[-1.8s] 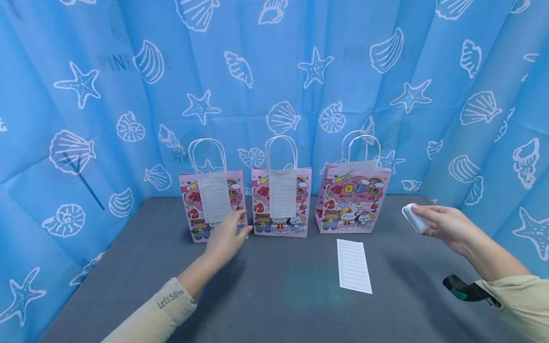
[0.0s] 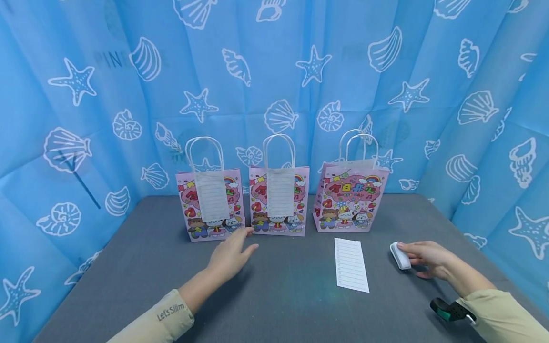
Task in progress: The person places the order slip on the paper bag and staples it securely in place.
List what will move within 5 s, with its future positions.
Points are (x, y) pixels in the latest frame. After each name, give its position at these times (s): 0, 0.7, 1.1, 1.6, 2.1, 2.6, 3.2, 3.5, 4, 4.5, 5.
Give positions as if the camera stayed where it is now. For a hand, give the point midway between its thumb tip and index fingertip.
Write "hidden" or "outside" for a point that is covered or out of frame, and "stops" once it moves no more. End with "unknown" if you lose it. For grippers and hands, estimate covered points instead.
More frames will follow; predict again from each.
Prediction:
left hand: (261, 238) (268, 245) (279, 248) (292, 250) (305, 256) (320, 260) (335, 263) (339, 261) (345, 259) stops

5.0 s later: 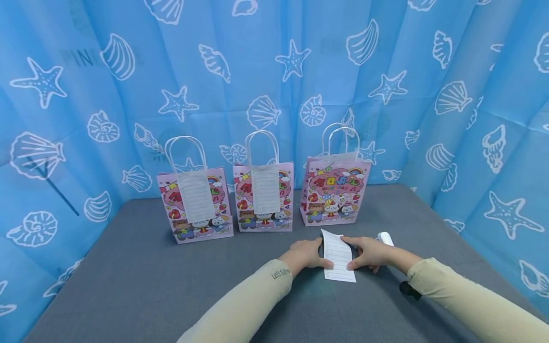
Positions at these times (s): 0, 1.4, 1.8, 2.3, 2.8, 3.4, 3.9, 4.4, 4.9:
white lined order slip: (338, 256) (340, 245) (344, 238) (347, 228) (345, 216) (340, 196) (340, 190) (334, 188) (335, 187)
left hand: (332, 253) (337, 247) (338, 237) (338, 222) (332, 193) (330, 163) (334, 161) (333, 167) (331, 166)
right hand: (348, 254) (358, 230) (362, 223) (364, 213) (362, 200) (357, 185) (358, 180) (365, 167) (356, 161)

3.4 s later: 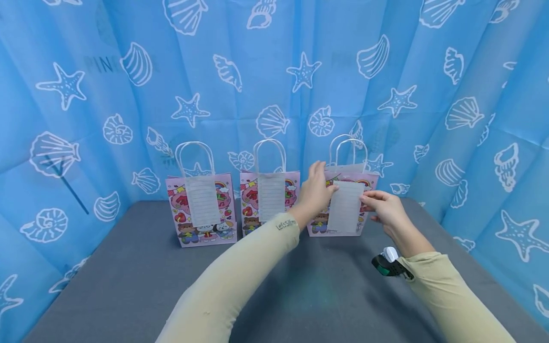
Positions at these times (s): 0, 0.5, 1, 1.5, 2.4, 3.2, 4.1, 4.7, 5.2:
small white stapler: (392, 259) (392, 259) (392, 259) (392, 259) (392, 259) hidden (381, 222) (380, 219) (379, 212)
white lined order slip: (346, 207) (346, 200) (340, 198) stops
right hand: (364, 195) (365, 191) (373, 178) (364, 172) (394, 252) unknown

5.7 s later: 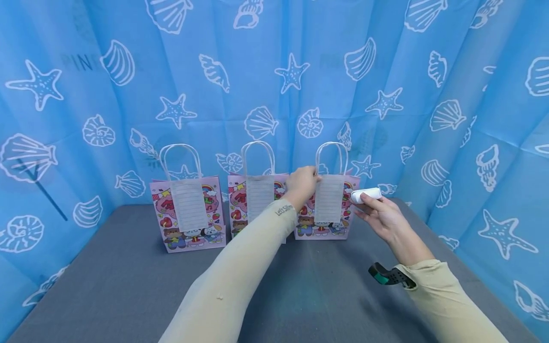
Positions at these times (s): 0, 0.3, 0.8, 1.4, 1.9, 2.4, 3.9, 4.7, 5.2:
small white stapler: (365, 195) (362, 191) (351, 174) (333, 168) (329, 173) (329, 175) (373, 162) (389, 186) (389, 205)
left hand: (326, 177) (326, 177) (326, 178) (327, 178) (327, 178) (327, 178) (319, 169) (292, 182) (270, 193)
right hand: (367, 192) (363, 187) (351, 174) (334, 171) (330, 176) (332, 181) (373, 159) (388, 181) (389, 200)

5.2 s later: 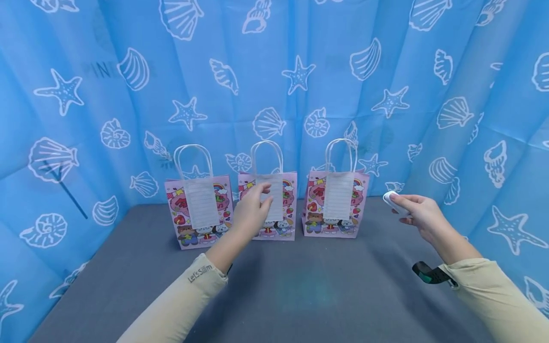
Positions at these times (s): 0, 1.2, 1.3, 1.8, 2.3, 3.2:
small white stapler: (395, 202) (384, 242) (383, 244) (374, 252) (367, 262) (363, 263)
left hand: (278, 190) (246, 215) (245, 216) (236, 222) (220, 229) (203, 239)
right hand: (396, 197) (392, 234) (390, 236) (381, 245) (374, 254) (369, 257)

